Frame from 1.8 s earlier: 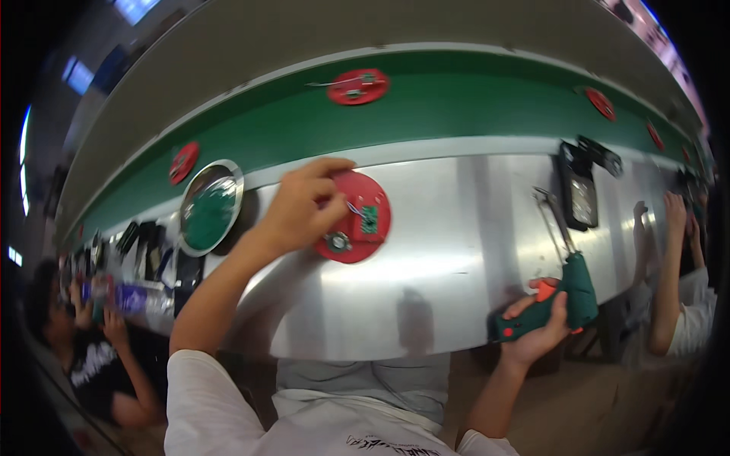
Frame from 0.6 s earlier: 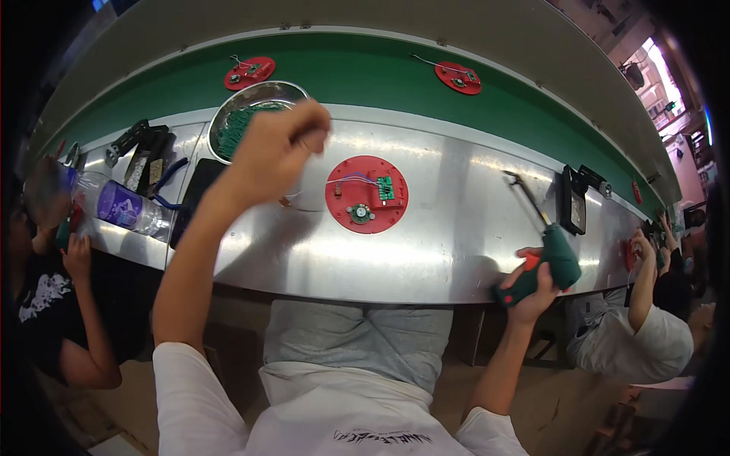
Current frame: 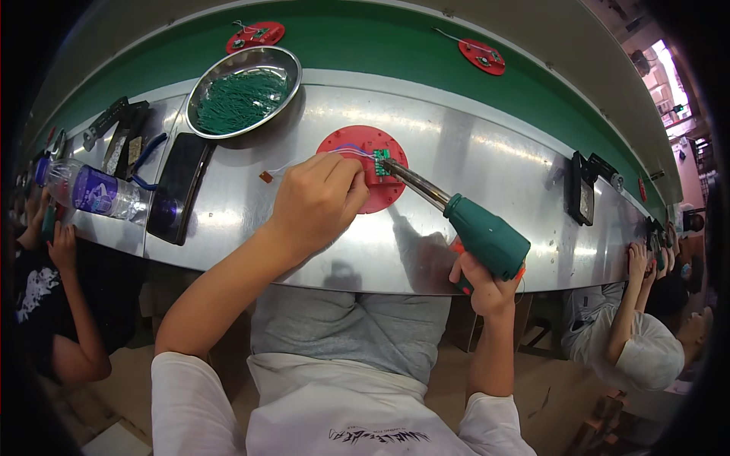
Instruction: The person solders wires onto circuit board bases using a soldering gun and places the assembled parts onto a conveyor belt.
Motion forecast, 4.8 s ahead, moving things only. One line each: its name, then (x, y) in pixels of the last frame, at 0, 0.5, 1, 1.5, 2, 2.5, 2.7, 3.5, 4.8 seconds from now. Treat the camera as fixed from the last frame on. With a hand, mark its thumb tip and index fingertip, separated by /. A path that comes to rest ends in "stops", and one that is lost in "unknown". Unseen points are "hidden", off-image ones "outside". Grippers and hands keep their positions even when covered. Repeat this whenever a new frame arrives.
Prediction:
green soldering gun: (485, 234) (487, 231) (488, 230) (513, 223) (512, 225) (490, 233) (489, 230) (529, 228) (555, 234)
red round circuit board base: (363, 169) (363, 169) (363, 169) (362, 169) (362, 171) (365, 170) (365, 171) (367, 169) (405, 172)
right hand: (463, 254)/(460, 236) (464, 252)/(461, 235) (466, 248)/(462, 234) (496, 240)/(489, 205) (492, 244)/(487, 215) (467, 253)/(462, 237) (468, 248)/(463, 236) (511, 244)/(509, 214) (540, 240)/(534, 224)

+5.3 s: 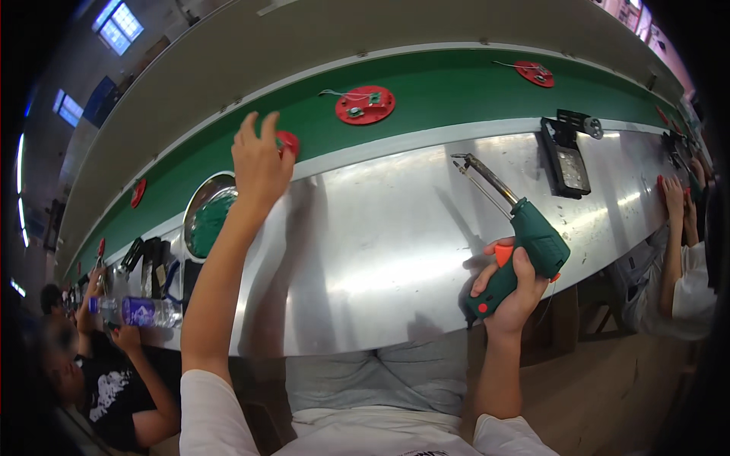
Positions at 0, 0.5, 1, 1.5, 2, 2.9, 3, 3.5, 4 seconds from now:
green soldering gun: (537, 237) (546, 240) (542, 235) (535, 226) (532, 223) (526, 221) stops
red round circuit board base: (285, 145) (257, 129) stops
red round circuit board base: (365, 105) (387, 101) (324, 224) (309, 247) stops
left hand: (292, 150)/(284, 116) (382, 96)/(371, 97) (310, 208)/(301, 210) (222, 215)/(222, 206) (199, 199)/(200, 189) (229, 188)/(229, 186) (236, 193)/(234, 192) (235, 192)/(230, 190) (232, 194)/(227, 188)
right hand: (521, 252)/(508, 240) (538, 251)/(515, 241) (537, 243)/(514, 239) (526, 232)/(506, 234) (521, 230)/(503, 232) (513, 230)/(498, 234) stops

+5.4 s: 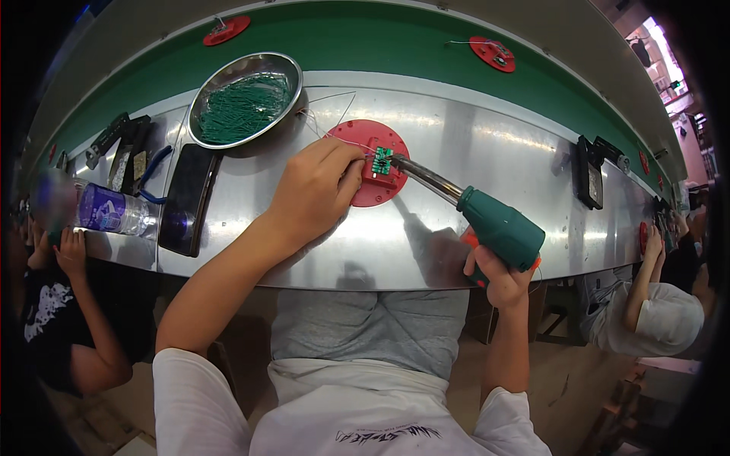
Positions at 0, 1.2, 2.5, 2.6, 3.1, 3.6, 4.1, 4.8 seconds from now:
green soldering gun: (500, 227) (508, 220) (501, 209) (502, 209) (500, 213) (531, 219) (556, 212) (553, 214)
red round circuit board base: (366, 163) (364, 163) (367, 164) (366, 164) (369, 165) (367, 164) (347, 166) (359, 155)
left hand: (358, 166)/(359, 157) (358, 167)/(359, 159) (359, 171)/(363, 162) (359, 171)/(363, 163) (356, 169)/(364, 159) (359, 168)/(367, 158) (373, 180)/(369, 174) (349, 161)/(358, 124)
right hand: (478, 248)/(473, 226) (484, 243)/(482, 213) (486, 235)/(474, 214) (487, 234)/(475, 214) (480, 241)/(472, 220) (516, 235)/(508, 199) (549, 216)/(526, 213) (540, 222)/(526, 212)

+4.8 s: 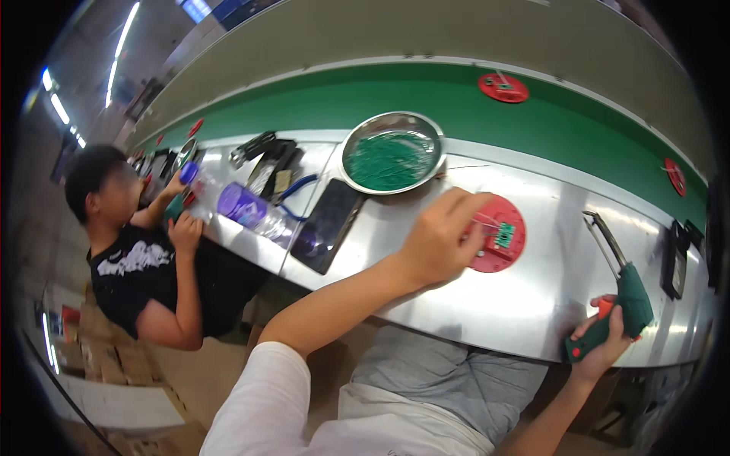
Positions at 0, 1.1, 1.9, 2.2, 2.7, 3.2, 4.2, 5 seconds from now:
green soldering gun: (632, 300) (631, 320) (641, 302) (642, 305) (643, 304) (641, 301) stops
red round circuit board base: (492, 233) (610, 146) stops
red round circuit board base: (503, 88) (535, 98) (475, 192) (484, 198) (486, 231) (501, 245) stops
left hand: (476, 229)/(488, 198) (541, 116)/(536, 85) (519, 218)/(505, 204) (510, 226)/(497, 216) (505, 235)/(500, 229) (406, 155)/(408, 149) (380, 118)/(377, 97) (396, 155)/(399, 154)
right hand: (620, 306)/(610, 296) (619, 322)/(609, 306) (631, 305)/(616, 295) (631, 306)/(619, 300) (634, 305)/(621, 299) (631, 303)/(621, 297) (629, 301)/(618, 295) unknown

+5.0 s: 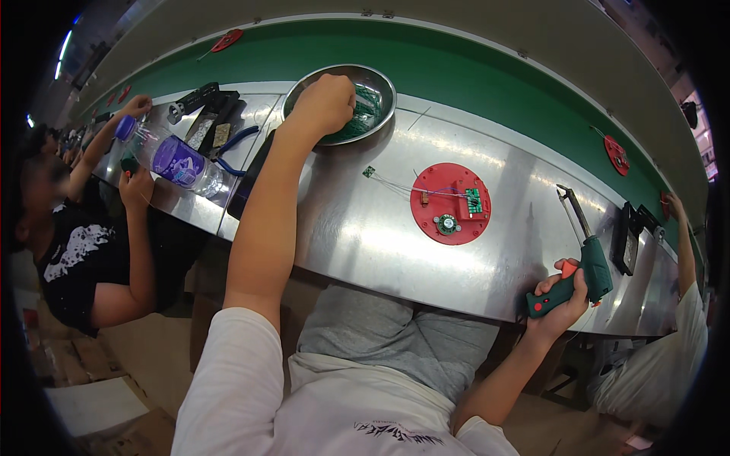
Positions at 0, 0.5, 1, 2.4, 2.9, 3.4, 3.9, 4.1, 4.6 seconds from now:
green soldering gun: (593, 268) (593, 267) (591, 267) (552, 281) (569, 278) (568, 274) (567, 275) (561, 278) (552, 277)
short green wire: hidden (353, 92) (374, 76) (461, 198) (458, 197) (459, 198) (452, 196) (462, 196) (460, 200)
left hand: (344, 108)/(347, 107) (348, 89)/(350, 87) (362, 70)/(368, 64) (446, 206)/(451, 197) (447, 204)/(450, 198) (447, 204)/(450, 197) (441, 195)/(446, 180) (449, 202)/(457, 187) (450, 209)/(454, 203)

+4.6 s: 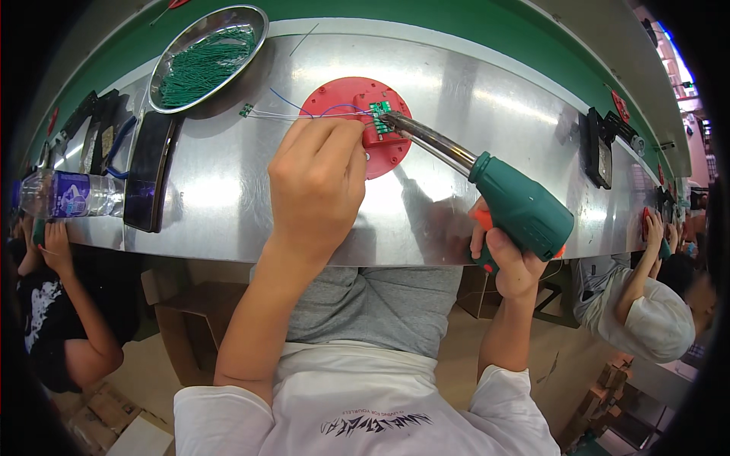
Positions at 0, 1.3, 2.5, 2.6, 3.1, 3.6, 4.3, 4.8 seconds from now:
green soldering gun: (520, 205) (549, 195) (559, 181) (559, 179) (559, 179) (558, 179) (559, 179) (569, 193)
red round circuit board base: (357, 128) (358, 128) (653, 85) stops
right hand: (487, 231)/(487, 201) (529, 221)/(516, 181) (546, 185)/(522, 193) (547, 185)/(523, 192) (545, 184)/(521, 190) (544, 184)/(522, 186) (545, 186)/(523, 189) (551, 196)/(535, 187)

